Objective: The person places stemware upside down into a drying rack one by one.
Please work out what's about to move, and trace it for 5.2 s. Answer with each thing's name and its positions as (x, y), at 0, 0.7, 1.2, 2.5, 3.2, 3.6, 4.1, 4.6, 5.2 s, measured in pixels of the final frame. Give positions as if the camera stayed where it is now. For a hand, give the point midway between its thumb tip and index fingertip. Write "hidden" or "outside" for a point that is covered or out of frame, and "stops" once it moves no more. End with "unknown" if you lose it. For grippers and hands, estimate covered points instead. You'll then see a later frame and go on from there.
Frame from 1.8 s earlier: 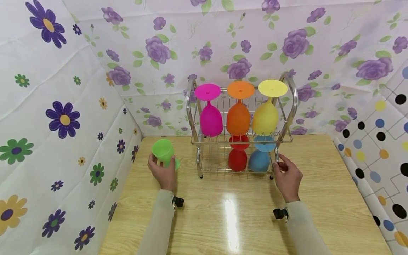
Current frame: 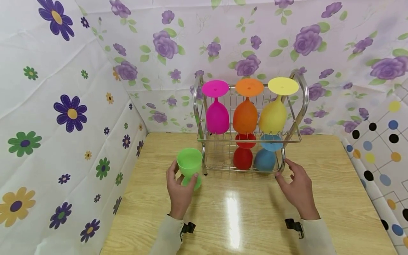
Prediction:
green plastic wine glass: (190, 166) (211, 170) (227, 175) (240, 178) (236, 176) (233, 179) (230, 177) (220, 170) (219, 166)
left hand: (186, 165) (207, 169) (222, 175) (228, 182) (217, 177) (221, 174) (219, 174) (214, 168) (217, 164)
right hand: (276, 165) (262, 171) (248, 178) (251, 181) (252, 181) (250, 184) (246, 180) (260, 175) (275, 162)

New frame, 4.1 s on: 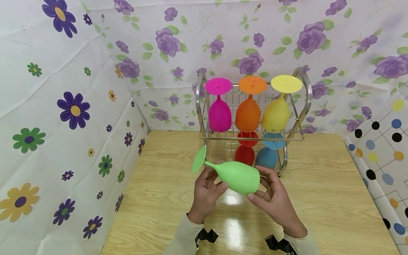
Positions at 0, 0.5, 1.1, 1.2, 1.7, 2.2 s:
green plastic wine glass: (232, 175) (222, 168) (221, 164) (221, 164) (222, 158) (222, 153)
left hand: (221, 172) (217, 166) (219, 162) (219, 161) (220, 155) (220, 150)
right hand: (249, 178) (262, 173) (277, 160) (279, 159) (280, 155) (282, 155)

